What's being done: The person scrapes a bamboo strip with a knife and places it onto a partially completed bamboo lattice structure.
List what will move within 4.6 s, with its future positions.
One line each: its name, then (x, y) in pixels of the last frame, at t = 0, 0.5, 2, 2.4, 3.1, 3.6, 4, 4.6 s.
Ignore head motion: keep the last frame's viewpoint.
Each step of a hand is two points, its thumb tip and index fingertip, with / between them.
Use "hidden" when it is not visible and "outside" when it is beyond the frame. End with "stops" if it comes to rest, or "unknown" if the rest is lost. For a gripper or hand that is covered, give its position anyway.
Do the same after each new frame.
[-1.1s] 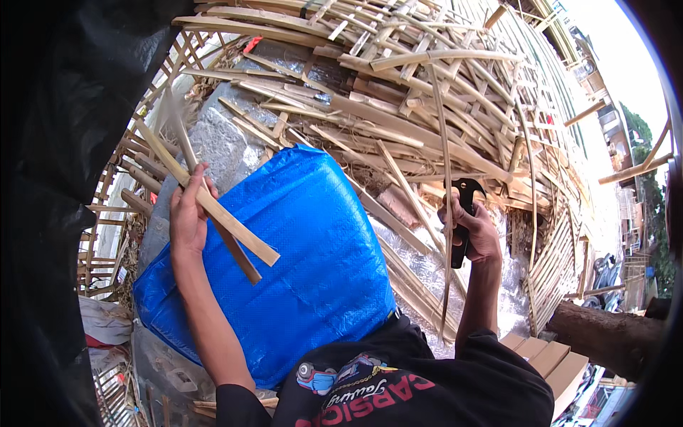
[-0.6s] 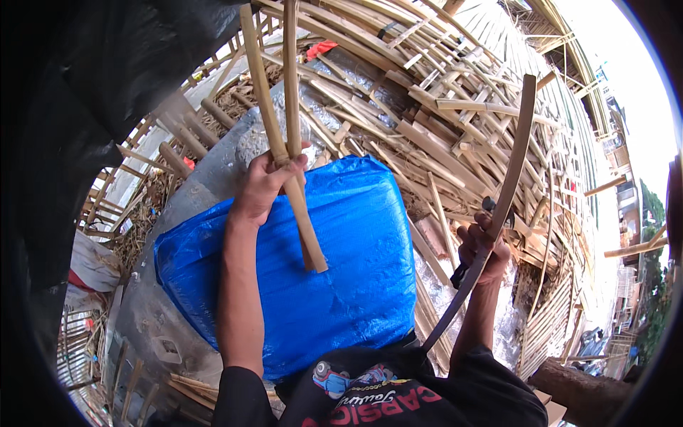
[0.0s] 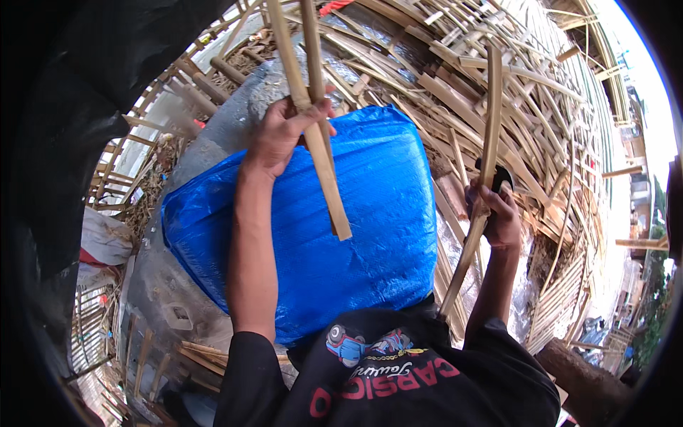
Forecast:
wide bamboo strip with a node: (304, 109) (310, 111) (304, 104) (316, 79) (348, 80) (266, 81) stops
narrow bamboo strip: (317, 96) (324, 100) (316, 97) (331, 63) (372, 69) (407, 97) (444, 109) (435, 118)
black cutting tool: (495, 197) (492, 193) (501, 171) hidden hidden hidden hidden hidden
left hand: (330, 105)/(333, 93) (336, 107)/(339, 96) (329, 100)/(330, 101) (355, 114)/(353, 100) (387, 149)/(387, 128) (323, 98)/(317, 78) (329, 105)/(324, 84) (327, 103)/(316, 82)
right hand: (484, 188)/(474, 181) (478, 174)/(470, 168) (485, 165)/(485, 172) (448, 207)/(457, 209) (434, 177)/(436, 168) (409, 155)/(397, 151) (403, 158)/(402, 157) (397, 157)/(396, 159)

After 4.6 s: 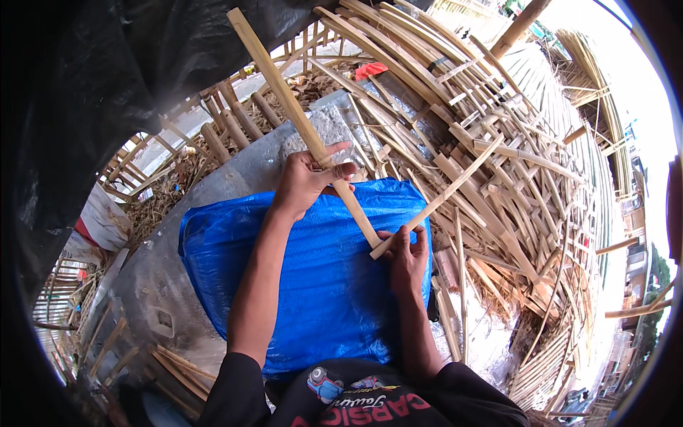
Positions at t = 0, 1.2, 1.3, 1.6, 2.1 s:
wide bamboo strip with a node: (309, 137) (333, 145) (333, 145) (339, 146) (317, 148)
narrow bamboo strip: (443, 196) (428, 169) (424, 166) (407, 162) (426, 176)
left hand: (355, 170)/(348, 147) (358, 170)/(355, 156) (358, 170)/(355, 157) (361, 172)/(357, 160) (328, 143)/(330, 145)
right hand: (404, 227)/(402, 228) (393, 231)/(390, 229) (391, 232)/(388, 230) (381, 238)/(378, 233) (392, 230)/(390, 224)

